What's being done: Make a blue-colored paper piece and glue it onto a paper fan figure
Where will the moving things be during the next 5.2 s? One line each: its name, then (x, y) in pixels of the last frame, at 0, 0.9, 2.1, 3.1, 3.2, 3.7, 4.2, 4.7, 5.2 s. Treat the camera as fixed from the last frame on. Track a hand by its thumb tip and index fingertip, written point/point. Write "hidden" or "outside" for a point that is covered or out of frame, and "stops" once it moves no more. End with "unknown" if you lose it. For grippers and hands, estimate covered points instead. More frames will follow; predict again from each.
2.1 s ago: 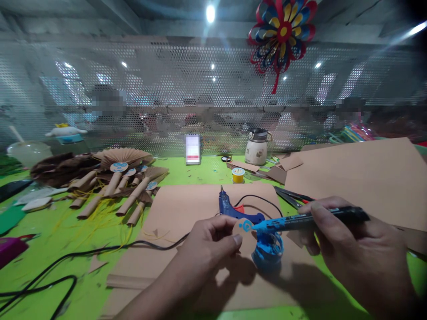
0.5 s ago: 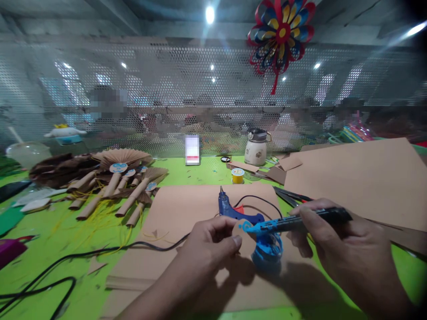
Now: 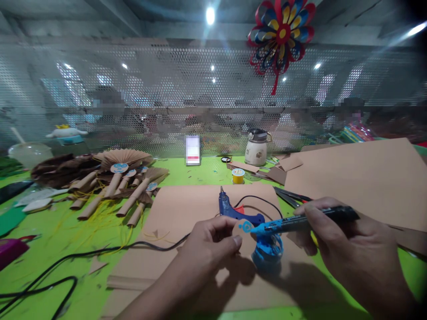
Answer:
black pen with blue-painted tip: (305, 221) (313, 202) (371, 262) (292, 236) (293, 233) (355, 244) (337, 306) outside outside
small brown paper circle with blue pattern: (244, 238) (241, 231) (238, 284) (247, 285) (249, 287) (255, 310) outside outside outside
left hand: (248, 241)/(250, 239) (246, 233)/(234, 214) (231, 297)/(237, 304) outside/(254, 305) outside/(256, 310) outside outside outside outside
right hand: (302, 209)/(304, 220) (323, 190)/(313, 195) (379, 281)/(346, 247) (286, 242)/(281, 238) (286, 243)/(282, 238) (361, 244)/(345, 236) (325, 292)/(332, 294) (328, 307)/(324, 310) (309, 308)/(313, 316)

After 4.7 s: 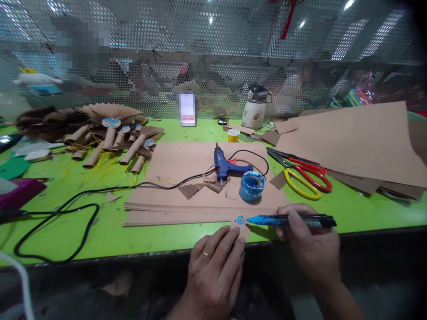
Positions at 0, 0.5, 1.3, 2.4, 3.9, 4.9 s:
black pen with blue-painted tip: (291, 220) (279, 220) (282, 217) (278, 220) (282, 215) (278, 220)
right hand: (285, 212)/(282, 215) (273, 214)/(274, 218) (277, 210)/(278, 213) (273, 213)/(275, 220) (278, 205)/(281, 216) (274, 212)/(276, 218)

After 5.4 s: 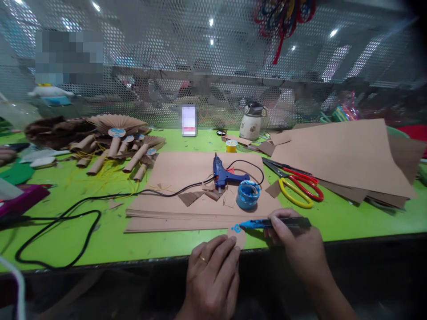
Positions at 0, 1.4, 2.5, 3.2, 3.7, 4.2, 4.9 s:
black pen with blue-painted tip: (274, 223) (277, 226) (272, 227) (298, 188) (264, 180) (264, 179) (304, 188)
left hand: (232, 262)/(243, 250) (232, 264)/(242, 251) (232, 263)/(244, 251) (231, 265)/(244, 253) (231, 266)/(244, 253) (230, 267)/(244, 254) (232, 272)/(244, 258)
right hand: (270, 217)/(272, 223) (271, 219)/(272, 224) (268, 221)/(269, 227) (297, 185)/(296, 186) (254, 183)/(257, 185) (254, 181)/(258, 185) (299, 181)/(298, 185)

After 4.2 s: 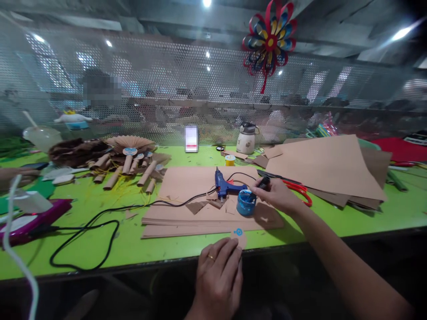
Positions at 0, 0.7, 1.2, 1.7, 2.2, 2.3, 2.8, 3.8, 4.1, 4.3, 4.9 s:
black pen with blue-painted tip: (259, 187) (286, 191) (263, 227) (262, 226) (262, 225) (263, 226) (260, 228) stops
right hand: (251, 188)/(254, 192) (282, 186)/(283, 189) (262, 218)/(263, 225) (260, 217)/(262, 226) (260, 217)/(261, 224) (260, 218)/(262, 224) (255, 222)/(258, 226) stops

